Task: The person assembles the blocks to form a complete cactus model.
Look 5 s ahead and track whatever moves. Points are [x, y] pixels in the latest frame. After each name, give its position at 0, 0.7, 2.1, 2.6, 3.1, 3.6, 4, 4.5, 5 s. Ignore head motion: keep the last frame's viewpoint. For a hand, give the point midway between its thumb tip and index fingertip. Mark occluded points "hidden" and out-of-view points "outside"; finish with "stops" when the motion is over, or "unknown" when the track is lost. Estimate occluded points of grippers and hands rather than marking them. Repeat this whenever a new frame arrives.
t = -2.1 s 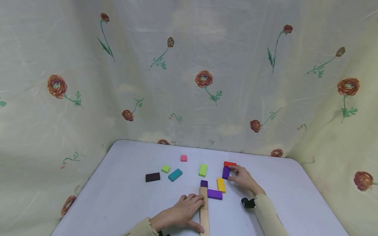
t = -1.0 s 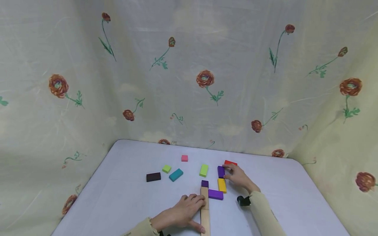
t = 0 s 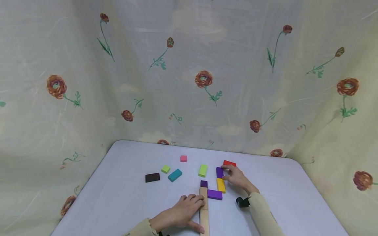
red rectangular block: [230, 163] [230, 163] [228, 164] [229, 163] [230, 164] [233, 165] [234, 166] [230, 162] [215, 166]
right hand: [224, 169] [223, 169] [234, 159] [233, 161] [234, 162] [234, 163] [235, 164] [231, 160] [217, 163]

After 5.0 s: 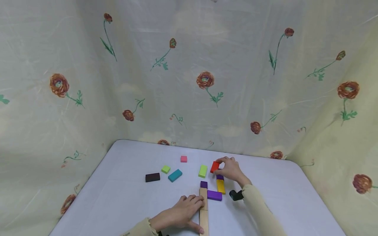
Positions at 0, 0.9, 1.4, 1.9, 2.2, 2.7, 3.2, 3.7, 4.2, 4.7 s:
red rectangular block: [215, 167] [206, 173] [205, 173] stops
right hand: [217, 164] [208, 170] stops

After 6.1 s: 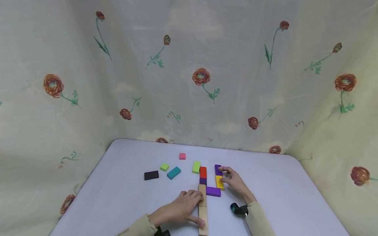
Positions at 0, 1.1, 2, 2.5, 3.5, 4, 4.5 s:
long lime green block: [196, 167] [196, 167] [196, 166] [196, 163] [200, 159] [203, 160] [203, 162]
left hand: [209, 205] [199, 160] [200, 163] [200, 160] [204, 156] stops

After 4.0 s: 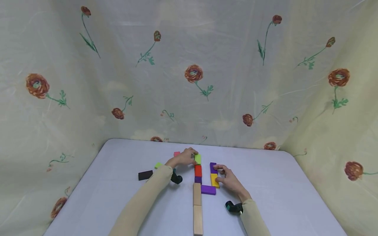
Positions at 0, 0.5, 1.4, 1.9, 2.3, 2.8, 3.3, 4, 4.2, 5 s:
left hand: [201, 156] [201, 157] [199, 153] [187, 149] [182, 152] [177, 162] [177, 162] [182, 152] stops

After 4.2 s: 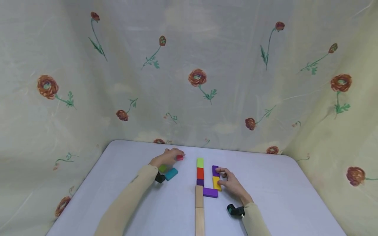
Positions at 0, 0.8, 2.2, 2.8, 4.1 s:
small pink block: [180, 157] [180, 159] [185, 158] [193, 154] [196, 154]
left hand: [186, 155] [185, 157] [190, 156] [197, 153] [197, 155]

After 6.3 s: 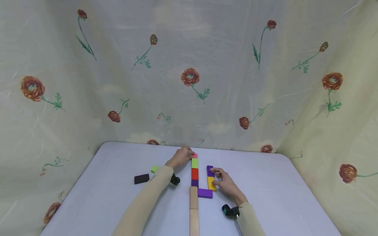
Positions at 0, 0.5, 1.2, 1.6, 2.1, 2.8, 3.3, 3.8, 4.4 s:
left hand: [197, 153] [197, 153] [190, 150] [179, 160] [173, 169] [171, 171] [173, 170] [174, 170] [178, 171]

